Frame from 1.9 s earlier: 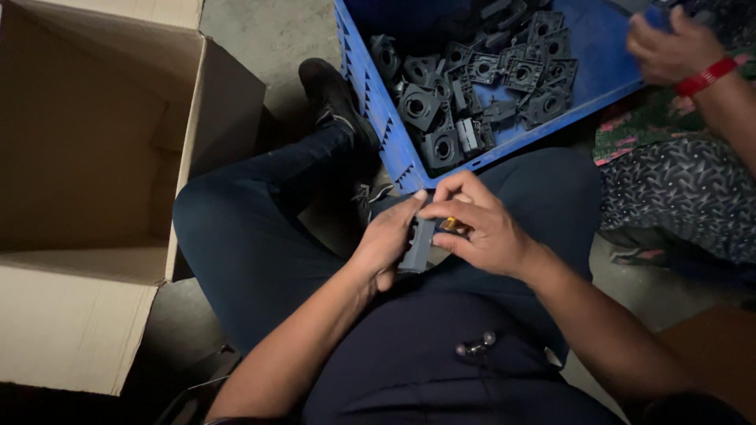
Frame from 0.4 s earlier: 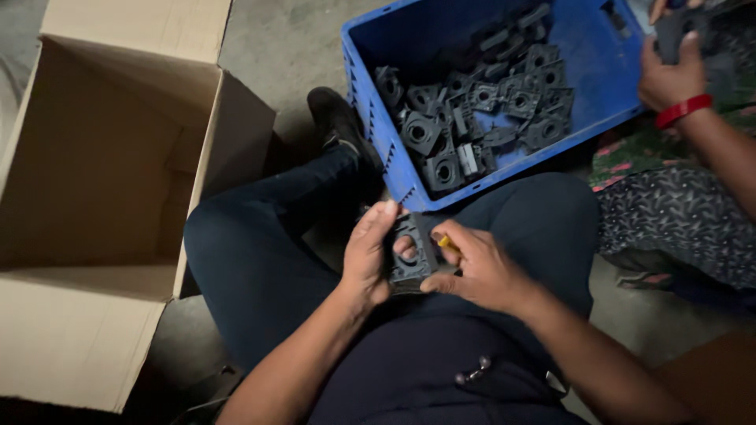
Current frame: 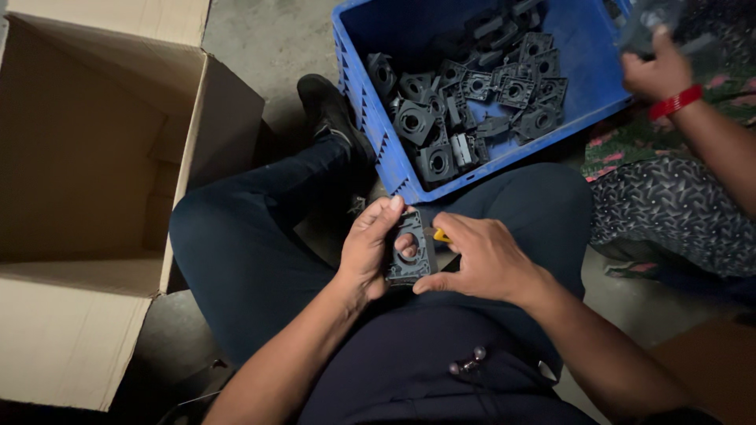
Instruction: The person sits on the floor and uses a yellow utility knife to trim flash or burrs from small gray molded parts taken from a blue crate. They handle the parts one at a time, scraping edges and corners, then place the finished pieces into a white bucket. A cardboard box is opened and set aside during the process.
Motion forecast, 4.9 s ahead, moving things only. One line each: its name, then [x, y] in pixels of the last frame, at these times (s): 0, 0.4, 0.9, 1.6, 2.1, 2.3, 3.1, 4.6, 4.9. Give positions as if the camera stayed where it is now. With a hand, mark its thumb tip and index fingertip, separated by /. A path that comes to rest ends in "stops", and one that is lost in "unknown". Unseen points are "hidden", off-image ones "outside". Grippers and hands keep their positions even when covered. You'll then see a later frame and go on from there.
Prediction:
yellow utility knife: [441, 235] [440, 238] [438, 254] [438, 239] [449, 232] [447, 225] [457, 228] [437, 244] [431, 245]
right hand: [416, 292]/[442, 237] [419, 290]/[447, 246] [417, 282]/[446, 258] [419, 287]/[449, 249] [435, 245]/[446, 249] [433, 235]/[442, 244] [435, 241]/[433, 233] [415, 290]/[431, 243] [410, 299]/[433, 244]

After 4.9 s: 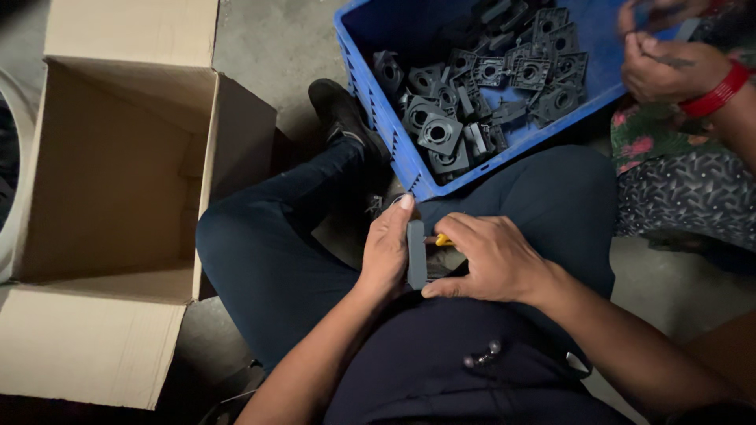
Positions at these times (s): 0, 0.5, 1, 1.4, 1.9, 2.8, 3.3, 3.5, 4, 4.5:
yellow utility knife: [443, 240] [444, 241] [440, 265] [440, 252] [444, 248] [443, 234] [442, 227] [451, 234] [452, 247] [448, 273]
right hand: [425, 295]/[446, 238] [423, 288]/[455, 245] [420, 288]/[452, 266] [421, 291]/[451, 252] [423, 271]/[433, 259] [502, 98]/[479, 84] [436, 268]/[439, 237] [424, 294]/[444, 238] [432, 317]/[454, 249] [428, 306]/[467, 276]

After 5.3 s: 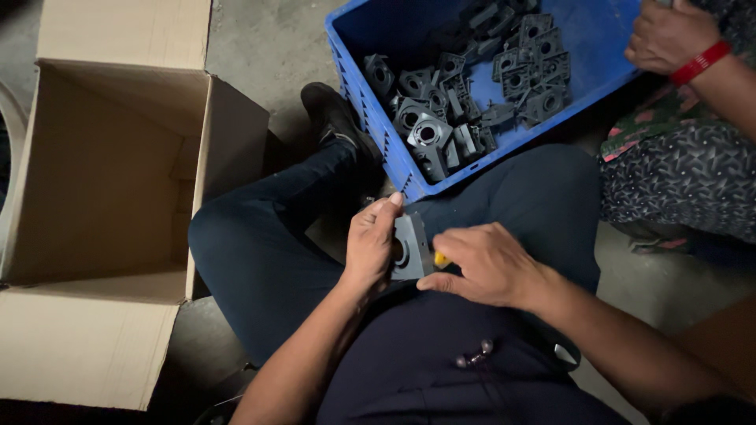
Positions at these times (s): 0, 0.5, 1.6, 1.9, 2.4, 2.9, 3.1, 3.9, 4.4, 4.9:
yellow utility knife: [441, 257] [437, 252] [433, 231] [430, 247] [432, 251] [431, 271] [432, 270] [429, 240] [421, 259] [447, 207]
gray square molded part with round hole: [408, 248] [405, 252] [403, 266] [403, 267] [407, 276] [399, 267] [399, 267] [397, 242] [395, 236] [408, 231]
left hand: [396, 196]/[401, 220] [393, 201]/[400, 226] [389, 201]/[400, 227] [393, 204]/[393, 231] [402, 215]/[398, 239] [392, 205]/[389, 230] [392, 202]/[389, 228] [382, 195]/[391, 212] [375, 193]/[388, 207] [376, 213]/[385, 193]
right hand: [421, 288]/[456, 259] [419, 296]/[455, 262] [420, 261]/[420, 248] [427, 322]/[427, 252] [429, 330]/[439, 259] [420, 312]/[444, 278] [419, 313]/[443, 278] [402, 295]/[426, 236] [405, 283]/[435, 259] [440, 213]/[434, 215]

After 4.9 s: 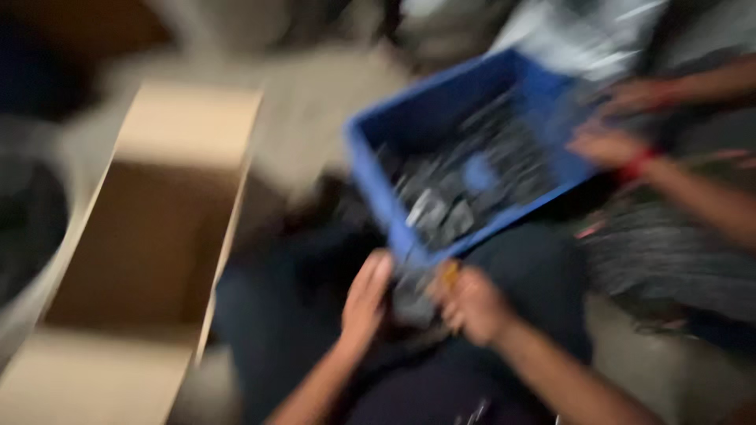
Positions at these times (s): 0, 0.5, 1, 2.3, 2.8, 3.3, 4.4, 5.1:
yellow utility knife: [449, 275] [444, 273] [439, 275] [422, 280] [393, 299] [397, 300] [402, 305] [414, 292]
gray square molded part with round hole: [413, 297] [404, 268] [395, 273] [370, 289] [356, 283] [362, 288] [358, 286] [369, 287]
left hand: [384, 280]/[392, 262] [378, 298]/[382, 245] [372, 270]/[383, 254] [330, 270]/[361, 249] [318, 274]/[339, 243] [329, 279]/[346, 248] [330, 280]/[343, 249] [340, 288]/[346, 248]
right hand: [443, 281]/[438, 283] [431, 253]/[423, 251] [421, 270]/[420, 266] [402, 282]/[404, 277] [375, 339]/[396, 309] [374, 341]/[403, 310] [385, 316]/[391, 308] [401, 302]/[400, 294]

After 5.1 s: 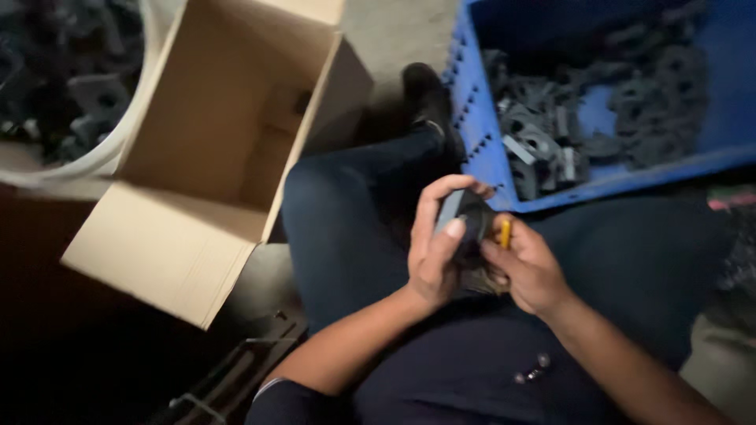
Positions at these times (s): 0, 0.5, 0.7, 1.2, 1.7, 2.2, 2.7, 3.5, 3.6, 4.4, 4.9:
yellow utility knife: [504, 238] [599, 205] [572, 169] [571, 154] [541, 278] [679, 250] [701, 241] [724, 215] [723, 214] [737, 199] [674, 203]
gray square molded part with round hole: [527, 175] [527, 175] [527, 175] [540, 155] [507, 228] [589, 210] [700, 178] outside outside [731, 163] [621, 177]
left hand: [451, 225]/[461, 177] [264, 158]/[241, 148] [277, 174]/[255, 154] [389, 172]/[385, 151] [469, 211]/[490, 174] [534, 160]/[592, 172] [663, 202]/[666, 169] [720, 227]/[755, 183] [728, 226]/outside [711, 214]/[744, 180] [610, 157]/[609, 140]
right hand: [486, 245]/[485, 236] [564, 207]/[571, 199] [550, 183]/[571, 156] [551, 163]/[562, 148] [512, 252]/[530, 235] [613, 240]/[667, 203] [696, 206]/[702, 208] [733, 181]/[732, 187] [729, 180]/[726, 187] [712, 178]/[721, 176] [645, 200]/[649, 188]

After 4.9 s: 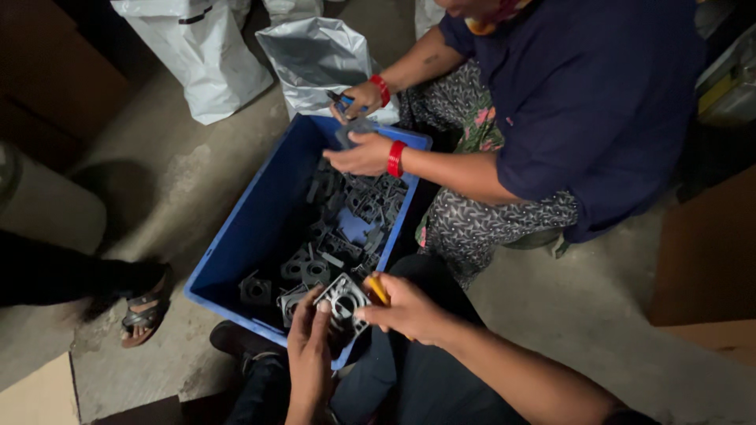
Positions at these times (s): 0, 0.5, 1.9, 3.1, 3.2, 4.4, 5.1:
yellow utility knife: [378, 290] [351, 337] [331, 350] [335, 363] [334, 361] [348, 327] [353, 340]
gray square molded part with round hole: [344, 306] [325, 357] [279, 385] [274, 388] [275, 386] [324, 296] [319, 301]
left hand: [323, 306]/[321, 291] [292, 355]/[305, 337] [229, 395]/[260, 357] [252, 410]/[268, 367] [252, 409]/[269, 366] [324, 290]/[350, 270] [309, 289]/[338, 287]
right hand: [358, 312]/[363, 294] [337, 367]/[340, 341] [311, 393]/[322, 347] [326, 420]/[346, 358] [326, 417]/[346, 358] [334, 333]/[327, 303] [338, 346]/[329, 314]

